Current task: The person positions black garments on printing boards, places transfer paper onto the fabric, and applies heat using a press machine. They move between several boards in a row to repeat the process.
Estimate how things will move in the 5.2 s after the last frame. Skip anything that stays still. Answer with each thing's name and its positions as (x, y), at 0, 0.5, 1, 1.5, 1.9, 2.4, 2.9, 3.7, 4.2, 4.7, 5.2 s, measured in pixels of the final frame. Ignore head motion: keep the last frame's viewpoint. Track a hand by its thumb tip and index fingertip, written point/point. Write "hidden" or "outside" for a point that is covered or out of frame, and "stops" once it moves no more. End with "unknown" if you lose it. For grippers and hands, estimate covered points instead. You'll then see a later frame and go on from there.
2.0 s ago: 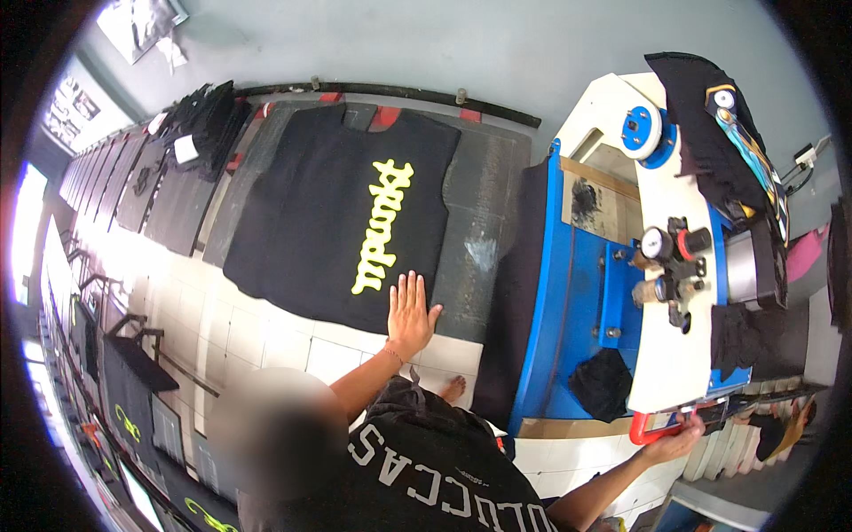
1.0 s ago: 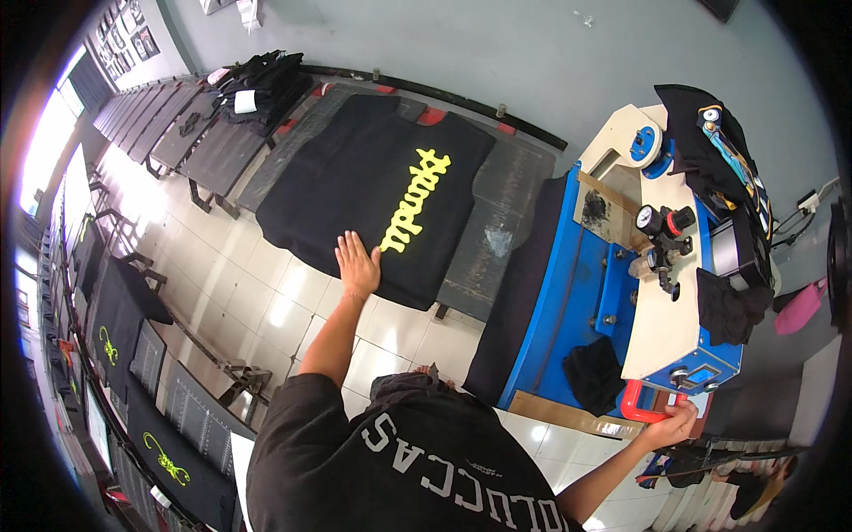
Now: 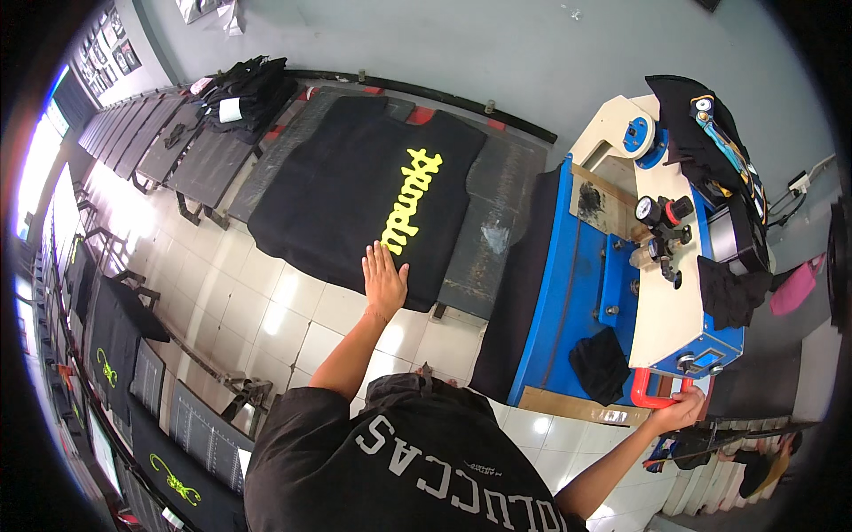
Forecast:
blue and cream heat press head with red handle: (634, 279) (634, 279) (638, 282) (654, 293) (656, 286) (655, 281) (675, 278) stops
black garment with neon yellow lettering: (514, 286) (514, 286) (514, 286) (514, 286) (446, 263) (401, 245) (414, 246) (297, 142) (295, 76) (251, 164) (270, 173)
white transfer paper sheet: hidden hidden hidden (535, 283) (535, 283) (535, 283) (473, 256) (366, 90) (306, 9) (293, 160) (305, 178)
left hand: (405, 266)/(383, 246) (396, 248)/(376, 229) (399, 270)/(377, 252) (415, 340)/(413, 338) (333, 311)/(343, 312) (276, 278)/(289, 272) (278, 274)/(290, 271) (150, 120)/(160, 111) (186, 64)/(193, 61) (206, 189)/(208, 194) (224, 224)/(222, 232)
right hand: (697, 393)/(685, 390) (694, 396)/(681, 392) (697, 411)/(680, 399) (703, 395)/(694, 390) (645, 374)/(655, 379) (627, 365)/(654, 366) (495, 377)/(499, 384) (419, 22)/(436, 10) (330, 2)/outside (312, 237)/(315, 232) (331, 275)/(342, 277)

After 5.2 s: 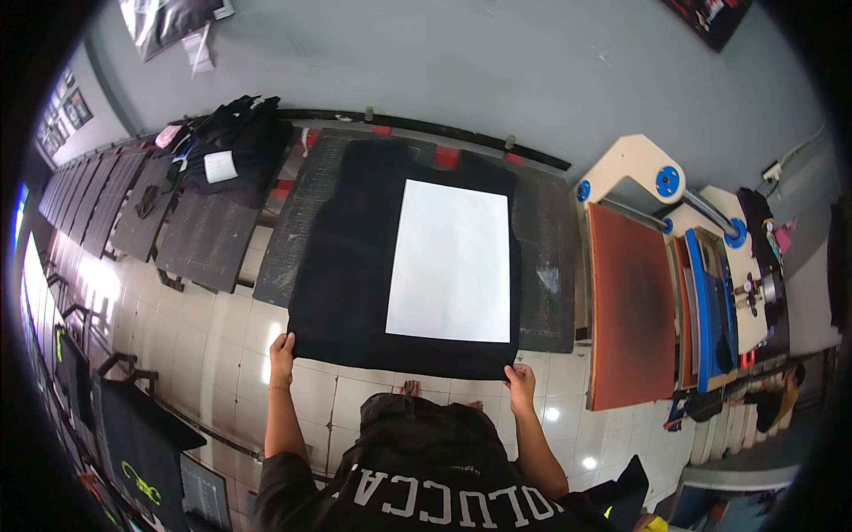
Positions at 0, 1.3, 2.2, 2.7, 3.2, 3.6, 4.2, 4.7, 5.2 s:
black garment with neon yellow lettering: (406, 259) (547, 300) stops
white transfer paper sheet: (451, 261) (563, 303) stops
black garment with neon yellow lettering: hidden (612, 526) (614, 526) (669, 504) (727, 341) (684, 241) (634, 314) (618, 327) (618, 321)
left hand: (293, 332)/(295, 345) (616, 481)/(601, 485) (614, 481)/(619, 474) (663, 471)/(671, 472) (761, 277)/(750, 269) (768, 148)/(752, 127) (622, 407)/(631, 396) (587, 435)/(593, 422) outside
right hand: (506, 368)/(513, 365) (604, 504)/(608, 505) (624, 510)/(621, 510) (713, 509)/(715, 508) unknown

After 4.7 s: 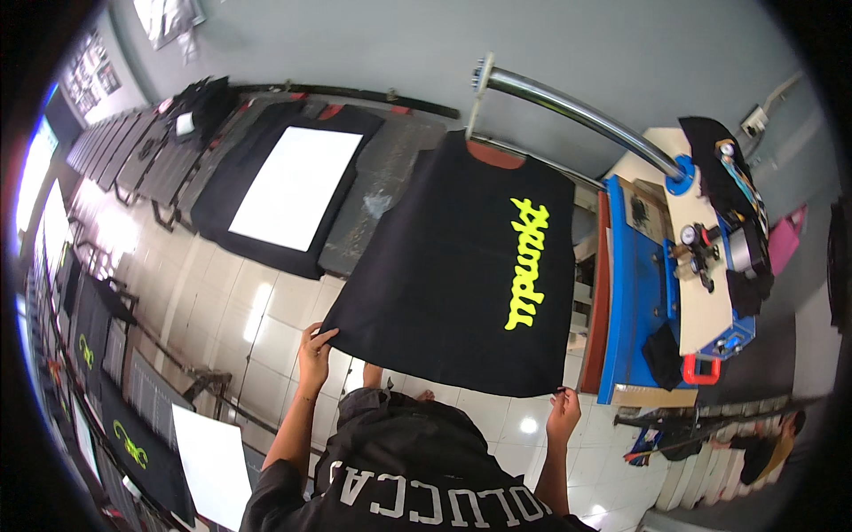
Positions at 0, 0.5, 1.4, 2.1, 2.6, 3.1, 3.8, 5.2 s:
blue and cream heat press head with red handle: (676, 277) (676, 277) (676, 277) (680, 283) (671, 289) (568, 249) (516, 222) (495, 186)
black garment with neon yellow lettering: (466, 273) (467, 252) stops
white transfer paper sheet: (213, 465) (211, 471) (544, 305) (521, 276) (533, 288) (533, 288) hidden hidden
left hand: (328, 345)/(335, 332) (247, 436)/(216, 423) (463, 343)/(488, 346) (450, 335)/(477, 327) (507, 393)/(535, 351) (551, 417)/(576, 349) (488, 391)/(510, 318) (188, 296)/(191, 297)
right hand: (561, 394)/(559, 391) (540, 353)/(535, 348) (599, 419)/(596, 413) (687, 367)/(693, 373) (667, 379)/(677, 389) (649, 392)/(686, 373) (620, 373)/(657, 349) (222, 213)/(227, 209)

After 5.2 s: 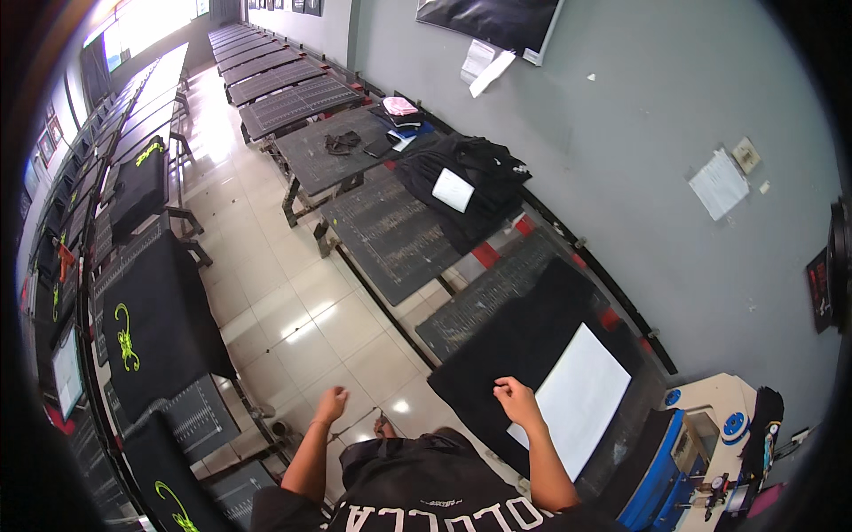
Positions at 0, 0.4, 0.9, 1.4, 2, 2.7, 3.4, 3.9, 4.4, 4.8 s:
printed paper order slip: (493, 72) (493, 72) (500, 76) (510, 82) (512, 83) (500, 67) (503, 63) (498, 73) stops
left hand: (347, 394)/(344, 391) (306, 442)/(305, 452) (291, 365)/(296, 377) (301, 360)/(304, 373) (302, 364)/(306, 376) (302, 365)/(305, 375) (304, 361)/(307, 371) (301, 376)/(305, 383) (313, 371)/(315, 373) (412, 384)/(413, 370)
right hand: (498, 389)/(499, 383) (422, 244)/(422, 240) (494, 105)/(504, 100) (506, 110)/(517, 101) (509, 113)/(519, 115) (507, 72)/(506, 75) (510, 70)/(509, 73) (494, 86)/(490, 96) (427, 352)/(426, 355) (437, 440)/(441, 436)

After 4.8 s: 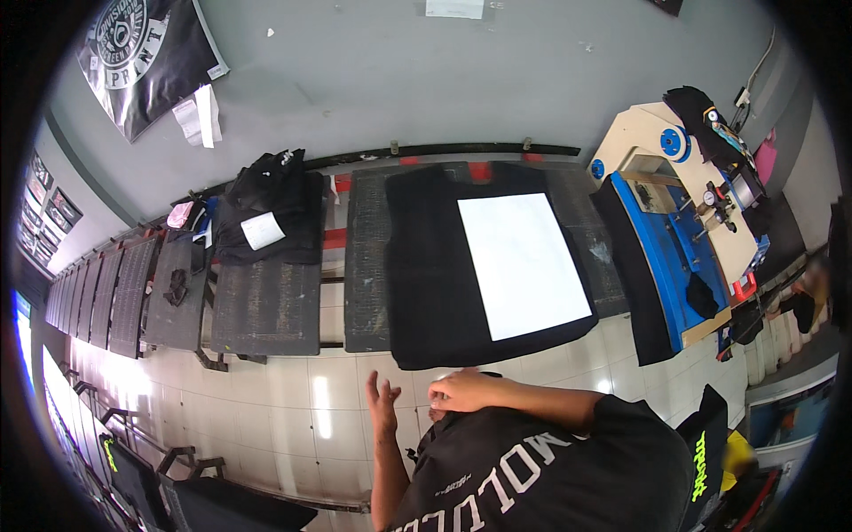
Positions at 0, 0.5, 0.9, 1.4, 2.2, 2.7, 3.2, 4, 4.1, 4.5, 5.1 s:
white transfer paper sheet: (522, 263) (522, 263) (522, 263) (518, 265) (516, 246) (522, 174) (549, 153) outside outside (696, 478) hidden
left hand: (385, 382)/(377, 372) (397, 392)/(399, 393) (543, 380)/(539, 380) (487, 337)/(476, 340) (534, 323)/(525, 318) (548, 326)/(539, 319) (561, 273)/(546, 266) outside outside outside (625, 342)/(614, 343)
right hand: (436, 404)/(437, 397) (684, 298)/(681, 291) (746, 291)/(742, 289) (649, 307)/(644, 304) (554, 236)/(558, 238) (563, 115)/(567, 116) (584, 193)/(586, 190) (605, 433)/(590, 429) (616, 414)/(602, 411) (708, 371)/(691, 369) (748, 290)/(742, 295)

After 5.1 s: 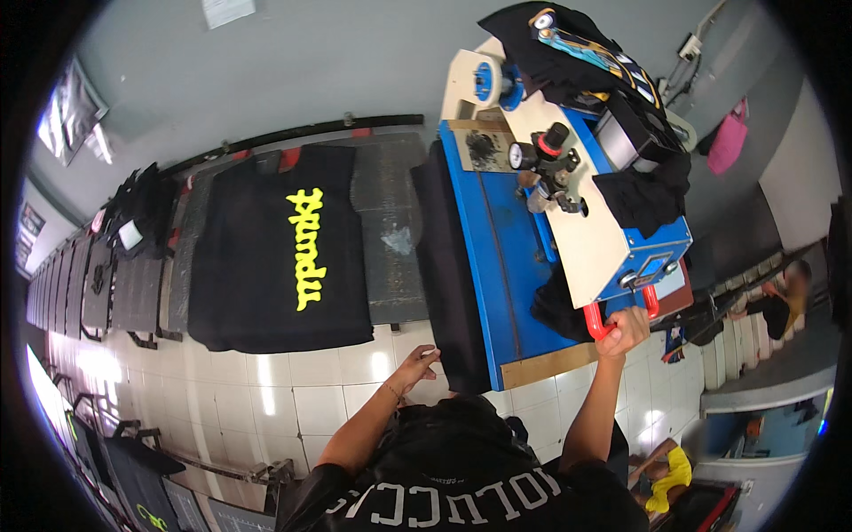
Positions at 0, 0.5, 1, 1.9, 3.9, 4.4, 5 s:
blue and cream heat press head with red handle: (556, 223) (573, 215) (597, 207) (596, 198) stops
black garment with neon yellow lettering: (450, 273) (450, 273) (420, 261) (393, 262) (259, 258) (267, 254) (267, 254)
white transfer paper sheet: hidden (478, 253) (478, 253) (442, 259) (257, 250) (277, 246) (277, 246)
left hand: (435, 355)/(432, 352) (405, 362)/(404, 362) (347, 343)/(357, 335) (286, 337)/(295, 324) (208, 322)/(210, 327) (222, 300)/(220, 298) (457, 427)/(456, 425)
right hand: (616, 324)/(614, 327) (630, 288)/(623, 293) (618, 268)/(632, 264) (522, 338)/(523, 326) (335, 323)/(340, 325) (382, 364)/(387, 365) (453, 455)/(461, 458)

